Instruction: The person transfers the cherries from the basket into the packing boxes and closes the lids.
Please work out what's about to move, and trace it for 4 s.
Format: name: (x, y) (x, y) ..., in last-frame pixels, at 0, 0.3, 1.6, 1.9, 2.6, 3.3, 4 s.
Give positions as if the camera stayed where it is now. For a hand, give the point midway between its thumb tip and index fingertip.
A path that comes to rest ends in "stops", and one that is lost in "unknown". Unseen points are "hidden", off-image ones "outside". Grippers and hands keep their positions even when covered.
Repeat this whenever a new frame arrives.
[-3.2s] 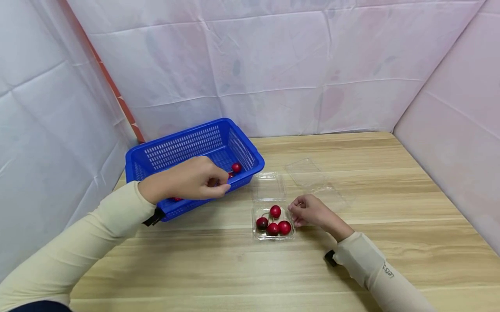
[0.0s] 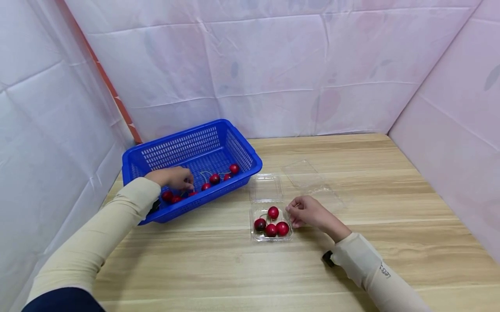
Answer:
pair of red cherries: (184, 196) (183, 196) (187, 188) (187, 185) (188, 182) (195, 176) (198, 166)
left hand: (196, 192) (195, 192) (194, 178) (194, 175) (192, 171) (198, 165) (199, 156)

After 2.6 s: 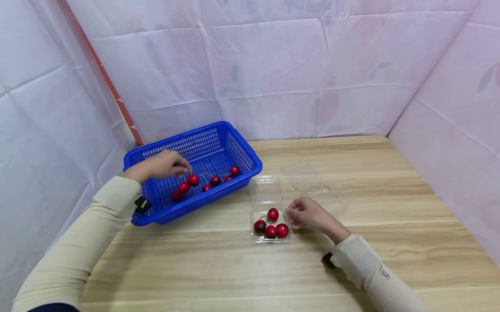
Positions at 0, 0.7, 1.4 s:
pair of red cherries: (188, 184) (195, 177) (198, 168)
left hand: (193, 173) (199, 167) (200, 157)

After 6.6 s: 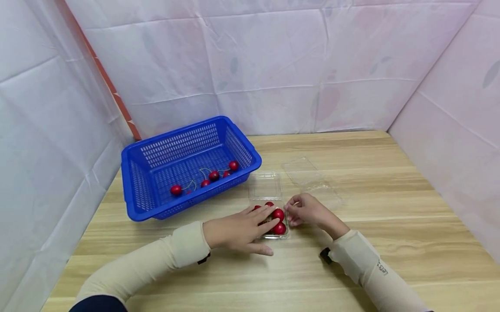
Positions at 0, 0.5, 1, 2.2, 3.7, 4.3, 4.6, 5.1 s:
pair of red cherries: (269, 212) (269, 212) (270, 212) (280, 212) stops
clear plastic clamshell box: (268, 217) (269, 217) (271, 216) (270, 215) (277, 213) (280, 213) (280, 216) (280, 217)
right hand: (293, 212) (294, 212) (296, 211) (295, 176) (305, 160) (307, 182) (300, 203) (293, 224)

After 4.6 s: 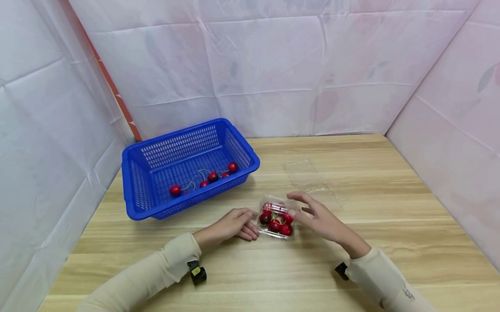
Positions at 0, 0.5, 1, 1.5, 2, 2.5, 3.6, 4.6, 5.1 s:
left hand: (263, 218) (263, 222) (264, 233) (267, 235) (265, 233) (259, 223) unknown
right hand: (297, 204) (290, 224) (287, 231) (286, 232) (285, 232) (284, 232) (306, 231) stops

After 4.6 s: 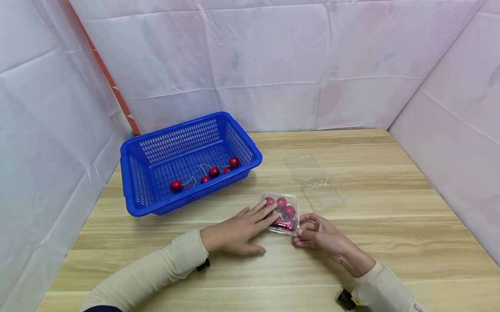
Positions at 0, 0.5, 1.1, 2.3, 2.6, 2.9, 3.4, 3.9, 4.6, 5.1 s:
clear plastic clamshell box: (280, 214) (279, 214) (279, 214) (269, 196) (266, 192) stops
clear plastic clamshell box: (314, 181) (314, 181) (314, 181) (314, 181) (315, 182) (311, 186) (303, 202) stops
right hand: (306, 228) (306, 229) (308, 228) (357, 182) (353, 187) (347, 198) (335, 217) (334, 221) (330, 208) (330, 210)

